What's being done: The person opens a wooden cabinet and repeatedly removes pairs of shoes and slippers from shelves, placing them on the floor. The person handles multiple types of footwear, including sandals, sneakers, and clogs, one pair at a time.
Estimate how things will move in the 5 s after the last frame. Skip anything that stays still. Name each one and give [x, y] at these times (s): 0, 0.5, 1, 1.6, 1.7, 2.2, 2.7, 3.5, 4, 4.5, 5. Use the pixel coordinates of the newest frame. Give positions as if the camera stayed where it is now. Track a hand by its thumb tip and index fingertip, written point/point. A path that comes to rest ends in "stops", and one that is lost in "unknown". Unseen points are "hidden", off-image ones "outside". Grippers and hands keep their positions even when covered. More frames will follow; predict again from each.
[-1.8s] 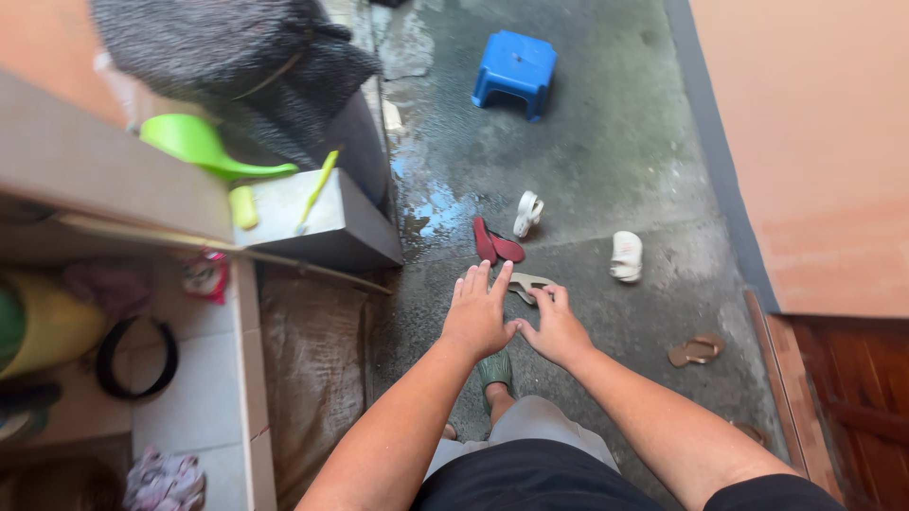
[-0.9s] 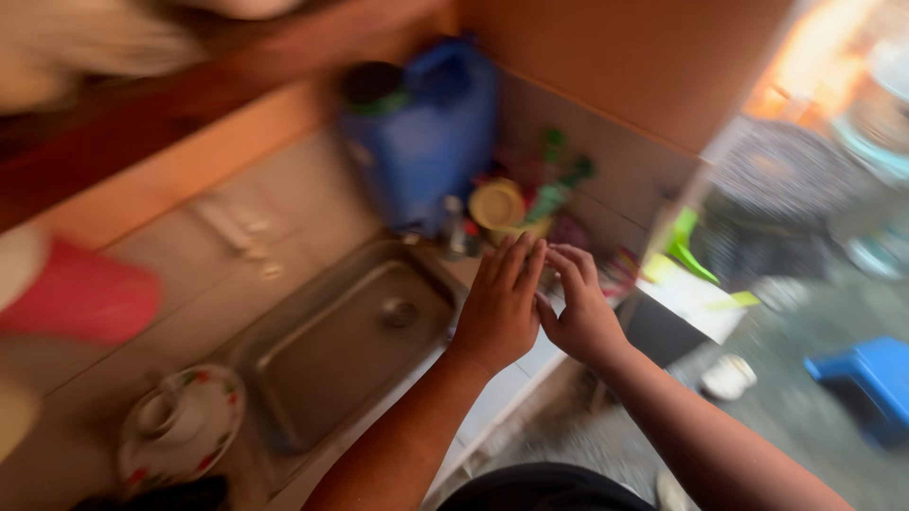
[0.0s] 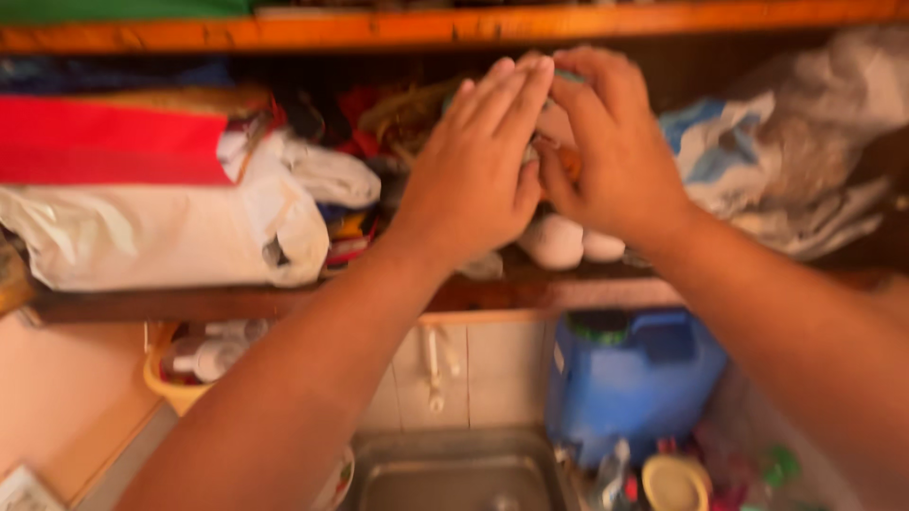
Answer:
left hand: [527, 159]/[542, 62] outside outside outside outside outside outside [550, 20]/outside [649, 94]/outside outside unknown
right hand: [549, 144]/[550, 83] outside outside outside outside outside outside outside [658, 102]/[679, 51] outside unknown

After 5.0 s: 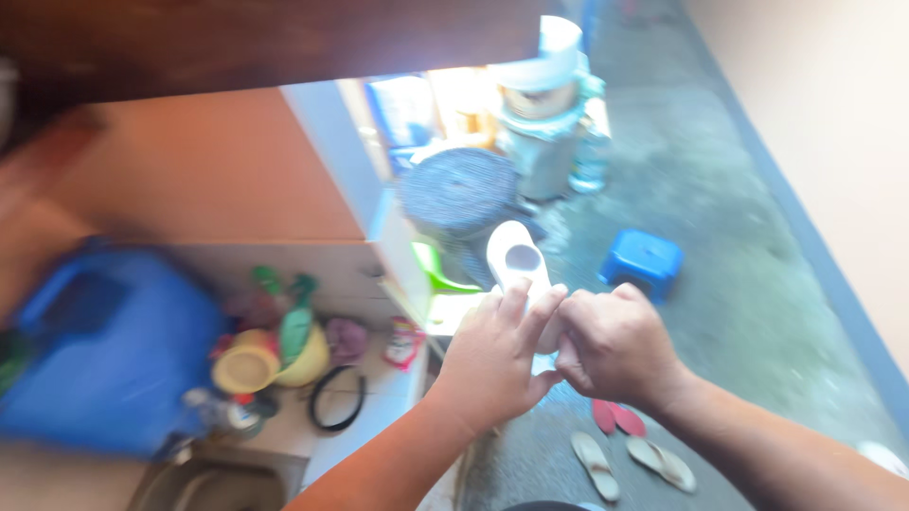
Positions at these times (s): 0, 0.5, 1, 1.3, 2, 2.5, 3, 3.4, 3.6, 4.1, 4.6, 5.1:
white ballet flat: [520, 267] [689, 414] [762, 436] [610, 327] stops
white ballet flat: [608, 427] [685, 438] [755, 468] [750, 460] stops
left hand: [557, 377]/[561, 288] [653, 434]/[670, 355] [720, 459]/[746, 388] [702, 447]/[722, 375] [559, 379]/[560, 320] [298, 411]/[258, 352] outside unknown
right hand: [565, 336]/[567, 324] [684, 431]/[693, 429] [749, 468]/[764, 455] [709, 468]/[714, 454] [566, 377]/[564, 340] [294, 407]/[265, 351] outside unknown

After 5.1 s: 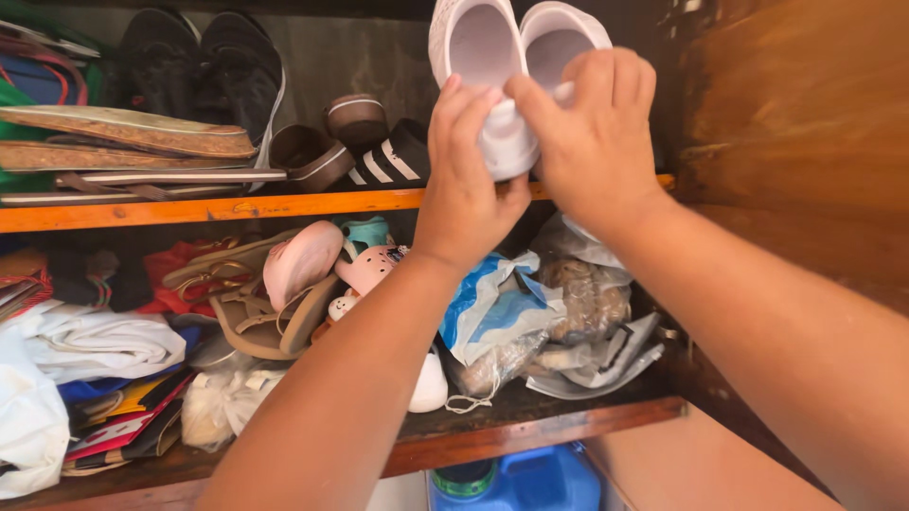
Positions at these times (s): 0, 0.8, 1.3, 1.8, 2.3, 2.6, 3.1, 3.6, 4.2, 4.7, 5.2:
white perforated slip-on shoe: [483, 78] [624, 280] outside hidden hidden hidden hidden hidden hidden hidden hidden
white perforated slip-on shoe: [565, 50] [733, 350] outside hidden hidden hidden hidden hidden hidden hidden hidden
pair of black clogs with white stripes: [391, 159] [391, 159] [391, 159] [391, 159] [391, 159] [391, 159] [391, 159] [391, 159] [391, 159] [391, 159] [492, 158]
left hand: [520, 168]/[492, 92] outside/[498, 469] unknown
right hand: [544, 124]/[521, 90] [625, 509]/[595, 436] unknown

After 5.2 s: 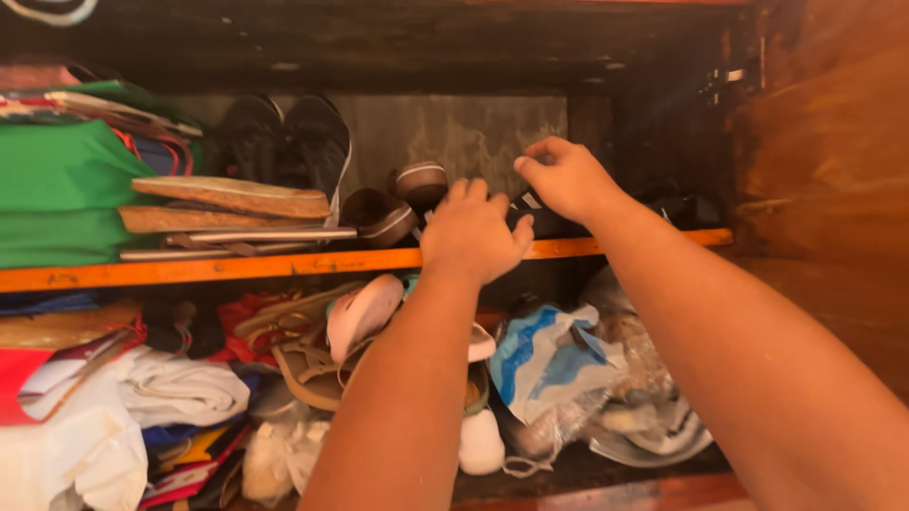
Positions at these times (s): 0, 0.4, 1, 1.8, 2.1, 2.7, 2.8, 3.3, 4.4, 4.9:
pair of black clogs with white stripes: [537, 213] [533, 220] [535, 211] [539, 194] [612, 160] [738, 226] [753, 254] outside hidden hidden
left hand: [524, 225]/[497, 205] [522, 222]/[493, 210] [544, 213]/[494, 194] [555, 209]/[490, 154] [544, 199]/[482, 142] [616, 289]/[584, 168] [638, 318]/[595, 186] outside/[769, 493] unknown
right hand: [519, 178]/[532, 154] [512, 211]/[515, 197] [528, 182]/[530, 178] [537, 166]/[543, 159] [577, 142]/[588, 127] [667, 204]/[676, 191] [678, 234]/[687, 223] outside unknown

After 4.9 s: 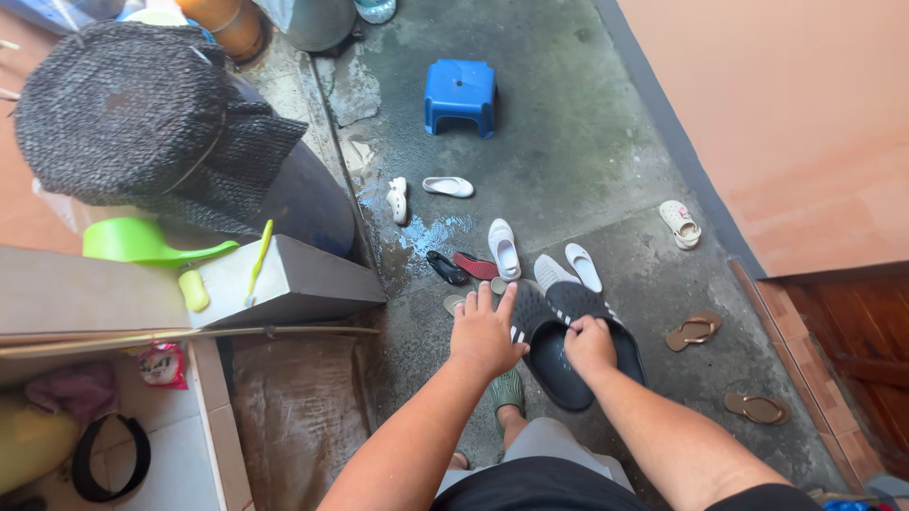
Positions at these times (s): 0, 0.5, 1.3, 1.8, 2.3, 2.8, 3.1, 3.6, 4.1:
pair of black clogs with white stripes: [571, 338] [548, 283] stops
left hand: [525, 352]/[509, 281] [542, 346]/[531, 276] [340, 354]/[283, 303] outside unknown
right hand: [570, 329]/[574, 327] [557, 337]/[563, 332] [343, 351]/[310, 303] outside unknown

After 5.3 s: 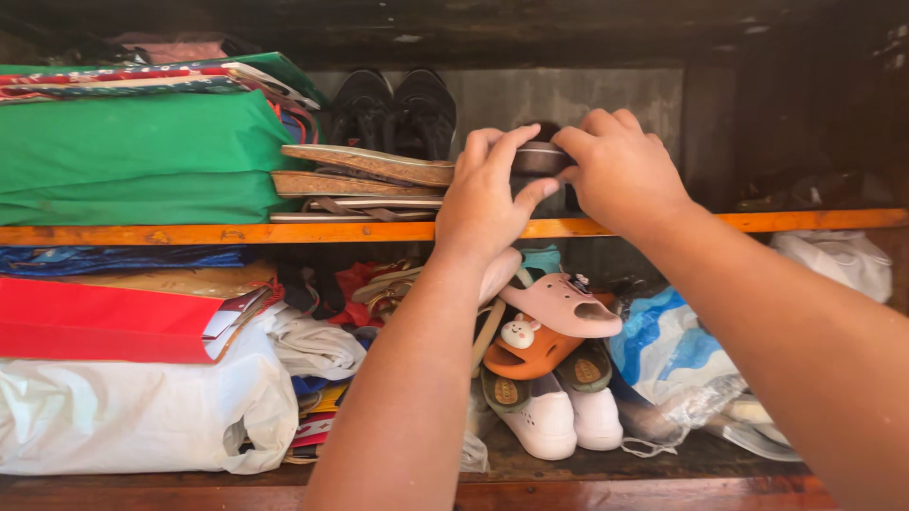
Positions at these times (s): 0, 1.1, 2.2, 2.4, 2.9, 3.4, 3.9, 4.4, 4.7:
pair of small brown shoes: [540, 153] outside hidden hidden hidden hidden hidden hidden hidden
left hand: [549, 185]/[533, 124] outside unknown
right hand: [563, 176]/[558, 146] outside unknown

